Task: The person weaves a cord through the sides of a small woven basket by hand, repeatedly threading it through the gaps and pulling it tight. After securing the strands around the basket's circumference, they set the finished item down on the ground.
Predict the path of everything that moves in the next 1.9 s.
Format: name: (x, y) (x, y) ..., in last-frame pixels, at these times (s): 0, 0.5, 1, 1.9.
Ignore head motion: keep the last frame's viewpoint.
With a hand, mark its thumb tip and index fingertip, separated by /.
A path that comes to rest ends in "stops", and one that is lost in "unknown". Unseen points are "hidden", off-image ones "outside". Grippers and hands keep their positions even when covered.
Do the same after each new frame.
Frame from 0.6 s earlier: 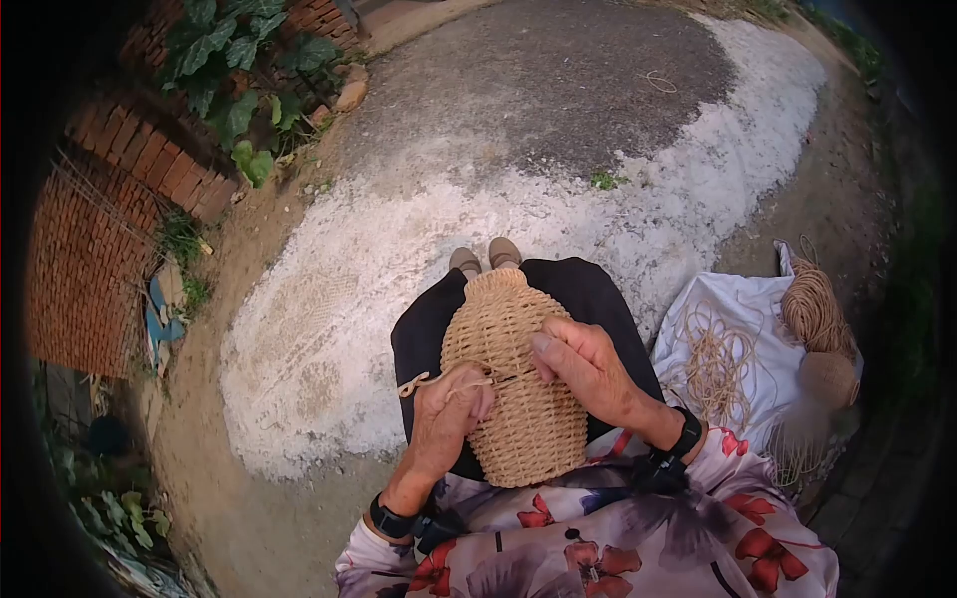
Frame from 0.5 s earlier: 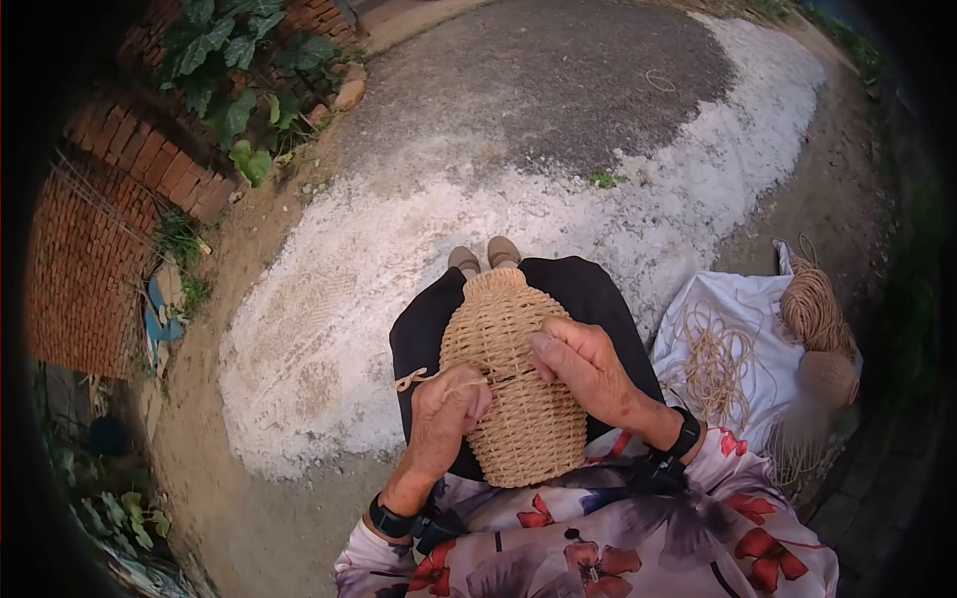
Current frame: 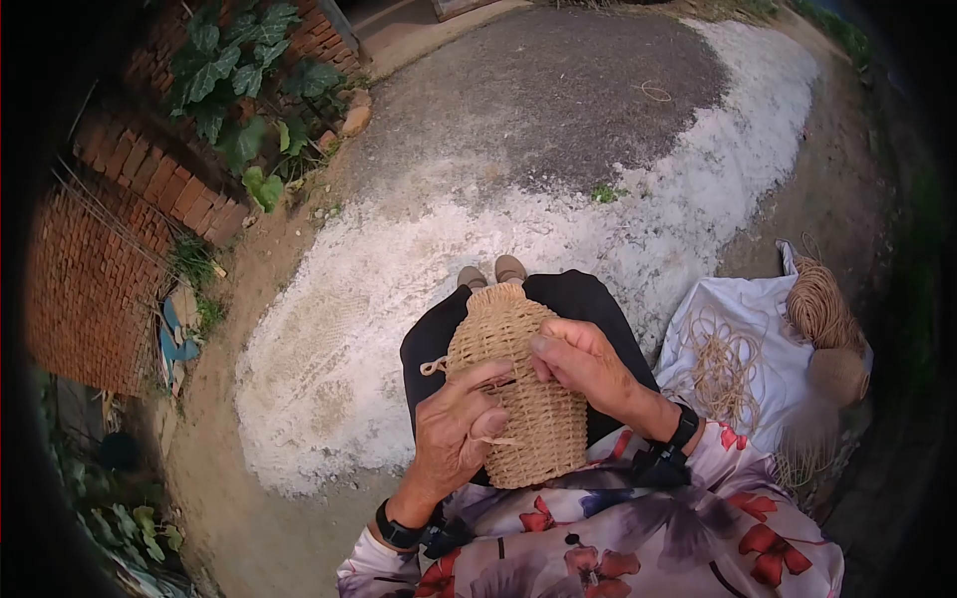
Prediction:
small woven basket: (517, 389) (519, 384) (518, 387) (536, 381)
tan weaving cord: (441, 368) (462, 446) stops
left hand: (515, 413)/(498, 401) (481, 394)/(471, 405) (489, 413)/(473, 398) (520, 383)/(512, 375)
right hand: (535, 339)/(544, 371) (541, 336)/(545, 368) (609, 298)/(613, 318) (690, 380)/(690, 384)

